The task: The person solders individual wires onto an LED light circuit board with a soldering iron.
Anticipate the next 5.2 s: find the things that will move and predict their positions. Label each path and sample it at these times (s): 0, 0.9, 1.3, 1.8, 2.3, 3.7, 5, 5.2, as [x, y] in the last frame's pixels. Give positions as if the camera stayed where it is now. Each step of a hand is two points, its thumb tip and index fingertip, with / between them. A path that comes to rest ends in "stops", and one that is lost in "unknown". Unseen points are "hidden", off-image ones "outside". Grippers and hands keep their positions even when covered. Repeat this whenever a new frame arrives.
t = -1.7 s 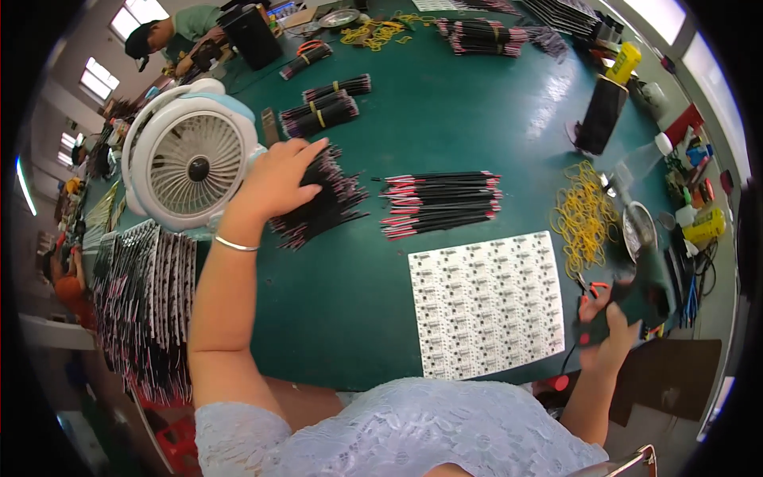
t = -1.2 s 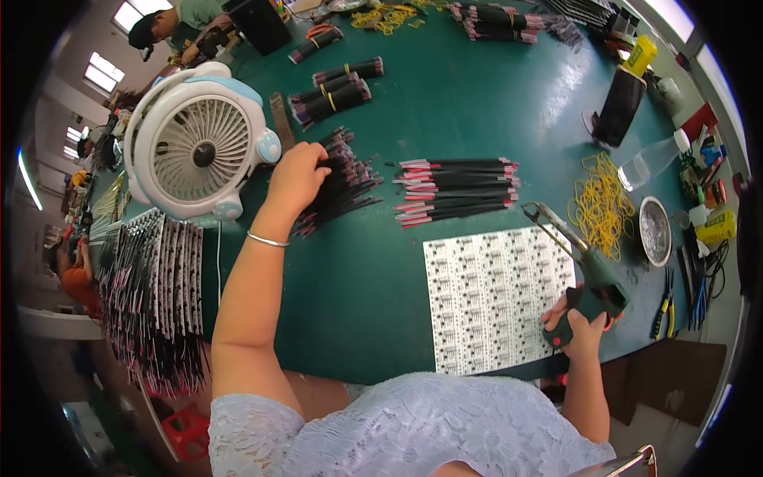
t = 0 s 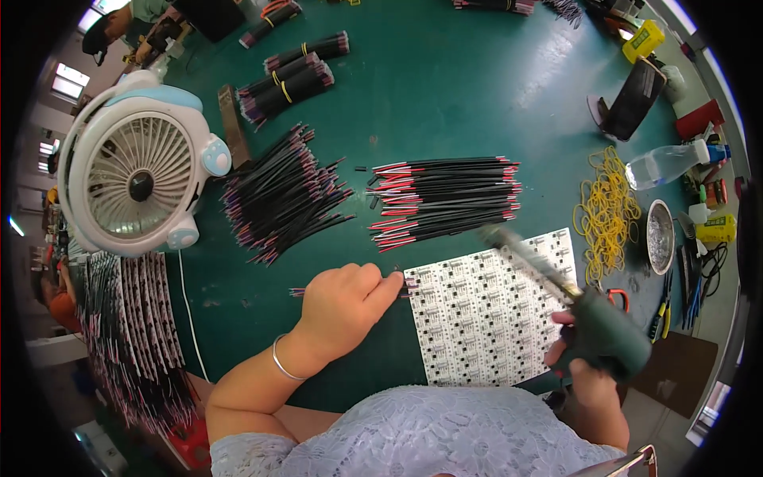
green soldering gun: [600, 328] [523, 342] [518, 346] [534, 342] [519, 346] [517, 338] [535, 353] [535, 353]
left hand: [382, 290]/[392, 284] [386, 292]/[397, 281] [384, 292]/[397, 280] [384, 291]/[397, 281] [385, 294]/[397, 284] [382, 291]/[390, 281] [377, 311]/[397, 292] [385, 310]/[400, 297]
right hand: [575, 366]/[571, 303] [503, 371]/[500, 352] [499, 377]/[496, 355] [509, 373]/[506, 352] [507, 369]/[502, 345] [501, 373]/[500, 350] [515, 375]/[508, 363] [514, 374]/[508, 363]

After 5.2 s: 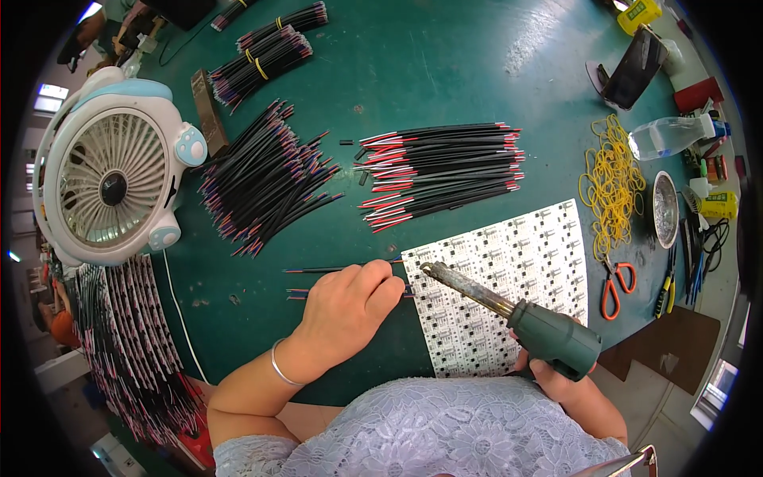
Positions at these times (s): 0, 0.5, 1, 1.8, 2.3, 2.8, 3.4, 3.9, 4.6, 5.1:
green soldering gun: [545, 333] [530, 332] [545, 333] [529, 338] [571, 335] [535, 350] [524, 354] [538, 353] [565, 347] [533, 369]
left hand: [382, 295]/[398, 280] [382, 296]/[397, 281] [383, 298]/[397, 282] [388, 296]/[400, 284] [392, 307]/[405, 296] [389, 314]/[405, 303] [392, 316]/[402, 303] [393, 315]/[407, 305] [396, 315]/[406, 305] [397, 327]/[407, 321]
right hand: [524, 356]/[517, 345] [512, 368]/[509, 345] [518, 363]/[515, 343] [521, 363]/[514, 342] [549, 368]/[541, 330] [515, 379]/[513, 359] [515, 375]/[517, 349] [521, 376]/[521, 351] [535, 381]/[537, 337] [511, 390]/[510, 375]

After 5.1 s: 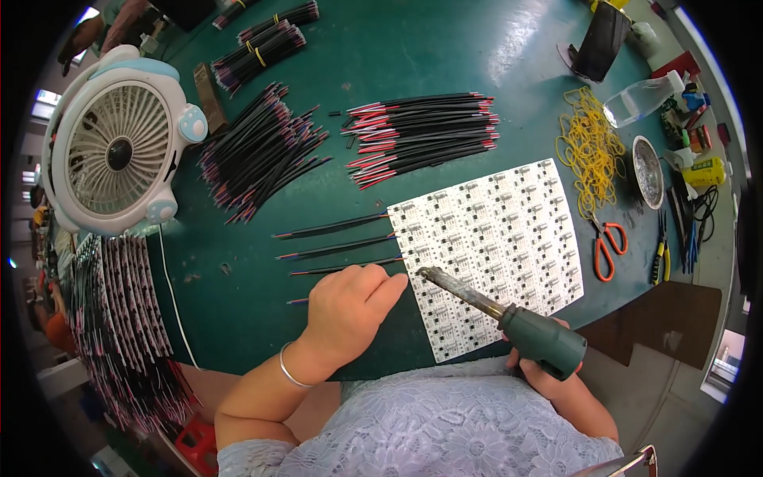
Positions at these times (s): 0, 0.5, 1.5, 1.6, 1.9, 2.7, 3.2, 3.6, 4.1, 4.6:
green soldering gun: [532, 335] [521, 336] [524, 339] [524, 339] [542, 334] [569, 300] [537, 343] [530, 354] [521, 360] [524, 357]
left hand: [388, 291]/[397, 281] [391, 291]/[397, 282] [389, 290]/[401, 284] [388, 290]/[401, 284] [386, 290]/[402, 282] [288, 151]/[286, 141] [387, 310]/[400, 300] stops
right hand: [512, 360]/[509, 342] [511, 355]/[504, 336] [513, 358]/[509, 342] [513, 359]/[507, 344] [514, 368]/[510, 337] [553, 334]/[547, 292] [517, 365]/[512, 350] [512, 375]/[508, 354] [510, 375]/[507, 357] [505, 375]/[506, 355]

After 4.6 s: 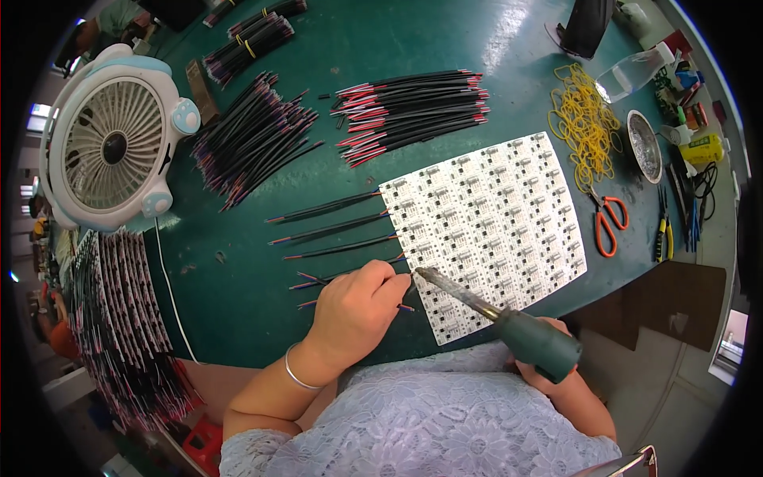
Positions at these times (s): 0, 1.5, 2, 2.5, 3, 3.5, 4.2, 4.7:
green soldering gun: [528, 337] [553, 349] [549, 358] [544, 357] [530, 355] [523, 354] [527, 352] [530, 353]
left hand: [387, 297]/[402, 282] [389, 297]/[401, 283] [388, 309]/[403, 298] [392, 319]/[403, 310] [399, 306]/[409, 299] stops
right hand: [510, 357]/[510, 336] [523, 358]/[521, 337] [531, 372]/[526, 356] [520, 374]/[518, 355] [518, 371]/[515, 356] [514, 369]/[509, 358] [518, 370]/[512, 349] [524, 367]/[517, 354]

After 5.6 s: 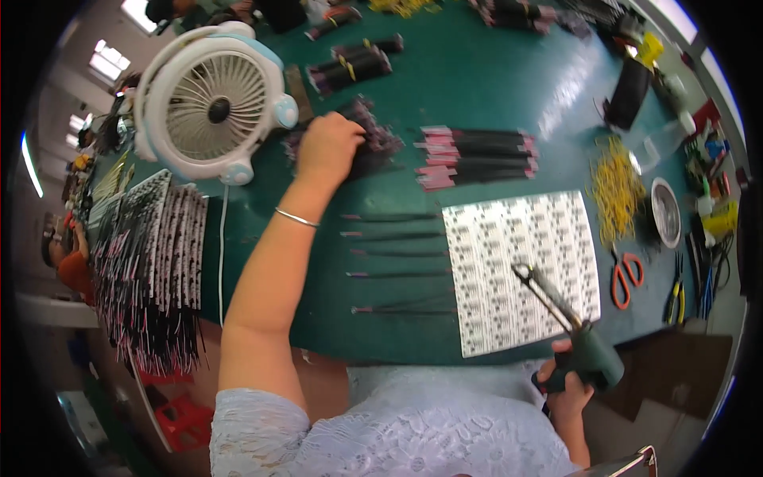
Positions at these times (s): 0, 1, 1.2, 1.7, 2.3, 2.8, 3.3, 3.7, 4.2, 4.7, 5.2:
green soldering gun: [588, 349] [542, 394] [539, 390] [556, 395] [532, 399] [555, 399] [539, 403] [536, 404] [551, 404] [536, 406] [536, 409]
left hand: [360, 138]/[360, 132] [426, 340]/[444, 327] [425, 339]/[444, 326] [426, 338]/[443, 327] [425, 335]/[442, 329] [431, 338]/[447, 328] [429, 351]/[445, 339] [426, 352]/[446, 342] [425, 351]/[443, 341] [427, 350]/[443, 343] [435, 354]/[448, 345]
right hand: [570, 378]/[561, 342] [523, 413]/[522, 396] [525, 401]/[524, 389] [534, 407]/[534, 394] [516, 419]/[522, 392] [537, 412]/[540, 391] [526, 417]/[525, 410] [519, 425]/[527, 400] [532, 424]/[531, 411] [522, 426]/[523, 407] [526, 418]/[525, 403]

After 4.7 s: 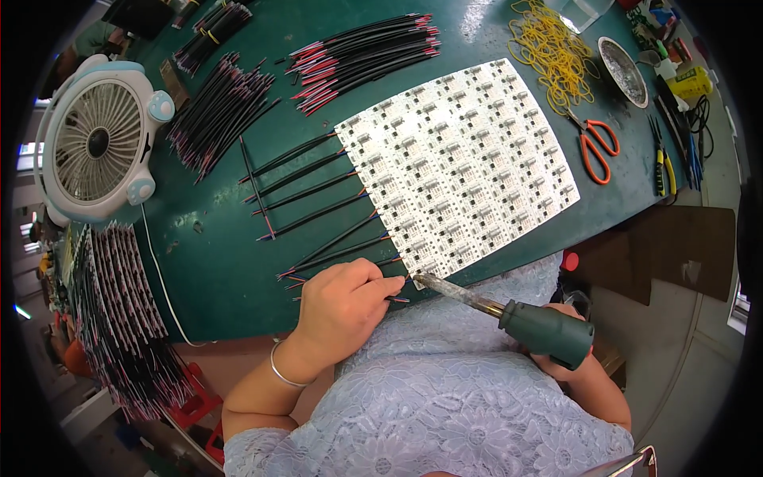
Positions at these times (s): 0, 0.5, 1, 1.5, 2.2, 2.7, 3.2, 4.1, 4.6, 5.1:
green soldering gun: [535, 328] [536, 331] [606, 253] [600, 220] [604, 204] [609, 196] [614, 191] [538, 144] [525, 192] [513, 191]
black wire with blue and red ends: [352, 292] [355, 294] [356, 308] [356, 308] [356, 308] [356, 308] [356, 308] hidden hidden hidden
bunch of black wires with red and white ends: hidden hidden hidden hidden [361, 39] [365, 47] [224, 88] [305, 175] [307, 180] hidden
left hand: [382, 296]/[396, 284] [393, 299]/[402, 284] [259, 216]/[259, 201] [261, 197]/[260, 184] [260, 70]/[257, 42] [386, 48]/[381, 35] [200, 64]/[205, 46] [346, 164]/[357, 147] [354, 160]/[359, 145] unknown
right hand: [526, 353]/[520, 332] [528, 343]/[522, 327] [602, 290]/[576, 256] [600, 257]/[576, 229] [602, 237]/[582, 202] [606, 227]/[585, 190] [614, 222]/[583, 195] [538, 176]/[513, 145] [509, 234]/[500, 213] [506, 223]/[494, 190]

